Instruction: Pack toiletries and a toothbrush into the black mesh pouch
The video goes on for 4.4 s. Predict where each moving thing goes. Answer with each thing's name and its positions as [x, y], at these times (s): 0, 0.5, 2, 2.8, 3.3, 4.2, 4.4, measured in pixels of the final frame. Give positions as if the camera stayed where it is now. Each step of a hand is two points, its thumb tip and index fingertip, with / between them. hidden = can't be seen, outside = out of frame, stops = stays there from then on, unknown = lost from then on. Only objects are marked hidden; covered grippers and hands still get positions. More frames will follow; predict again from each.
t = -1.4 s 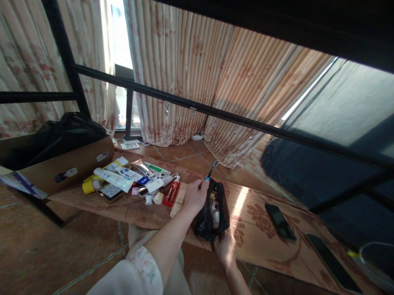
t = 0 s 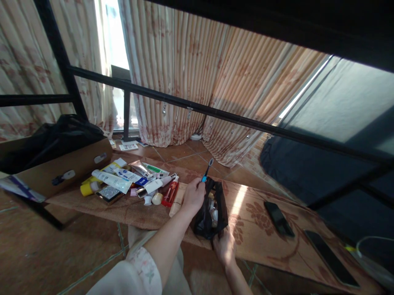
blue and black toothbrush: [205, 177] [207, 178] [219, 188] [218, 191] [218, 186] [202, 179] [204, 181]
left hand: [203, 183]/[207, 188] [205, 183]/[207, 191] [218, 192]/[214, 204] [218, 194]/[214, 207] [217, 191]/[214, 203] [200, 181]/[203, 189] [201, 180]/[204, 190]
right hand: [219, 233]/[215, 225] [219, 233]/[215, 224] [218, 232]/[214, 223] [216, 223]/[215, 221] stops

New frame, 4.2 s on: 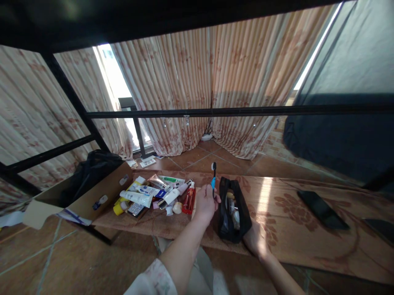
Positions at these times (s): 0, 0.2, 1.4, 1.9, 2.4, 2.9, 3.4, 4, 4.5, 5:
blue and black toothbrush: [214, 182] [216, 183] [214, 183] [218, 184] [222, 183] [219, 184] [218, 181] [221, 184] stops
left hand: [211, 184]/[216, 192] [212, 184]/[218, 193] [214, 190]/[219, 191] [220, 188]/[219, 191] [223, 189]/[221, 193] [223, 191]/[216, 187] [217, 186]/[215, 191] [219, 189]/[216, 193] stops

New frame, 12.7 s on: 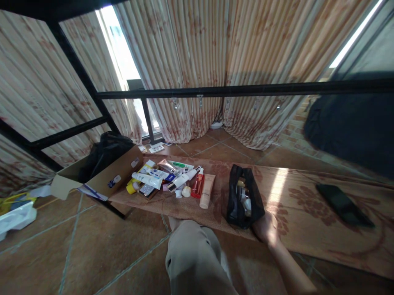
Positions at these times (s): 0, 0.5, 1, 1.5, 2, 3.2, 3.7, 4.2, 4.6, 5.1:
blue and black toothbrush: hidden [224, 164] [222, 171] [224, 172] [224, 172] [228, 169] [228, 170] [224, 171] [223, 172] [225, 174]

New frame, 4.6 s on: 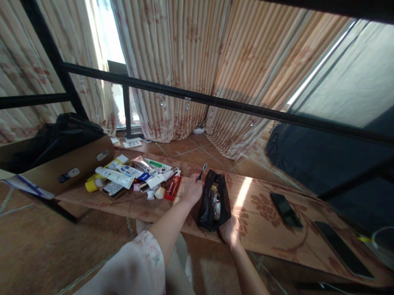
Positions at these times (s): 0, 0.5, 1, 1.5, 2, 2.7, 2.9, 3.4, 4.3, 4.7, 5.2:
blue and black toothbrush: [200, 177] [201, 179] [201, 179] [199, 179] [200, 178] [199, 178] [198, 179] [199, 179] [193, 185] [196, 172] [201, 174]
left hand: [200, 183]/[204, 180] [202, 180]/[205, 184] [205, 178]/[205, 187] [203, 177]/[205, 181] [203, 176]/[205, 179] [206, 180]/[202, 185] [206, 180]/[201, 185] [204, 179]/[204, 182] [198, 174]/[202, 178] [195, 170]/[201, 177] [196, 169]/[204, 178]

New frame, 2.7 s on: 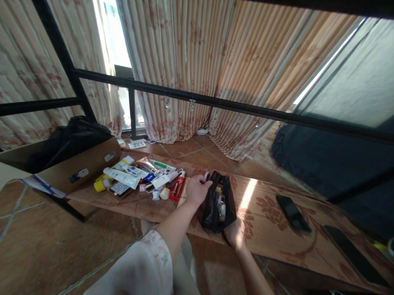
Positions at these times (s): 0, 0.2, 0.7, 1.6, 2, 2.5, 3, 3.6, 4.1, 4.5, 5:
blue and black toothbrush: [204, 179] [203, 180] [203, 180] [198, 186] [201, 173] [205, 175] [206, 178] [208, 178] [209, 179] [207, 179] [193, 213]
left hand: [210, 182]/[207, 187] [210, 182]/[206, 186] [208, 180]/[209, 184] [203, 175]/[206, 180] [200, 171]/[206, 178] [201, 171]/[209, 179] [203, 170]/[211, 182] [205, 171]/[213, 185] [205, 172]/[214, 185] [204, 171]/[210, 186] [206, 168]/[212, 186]

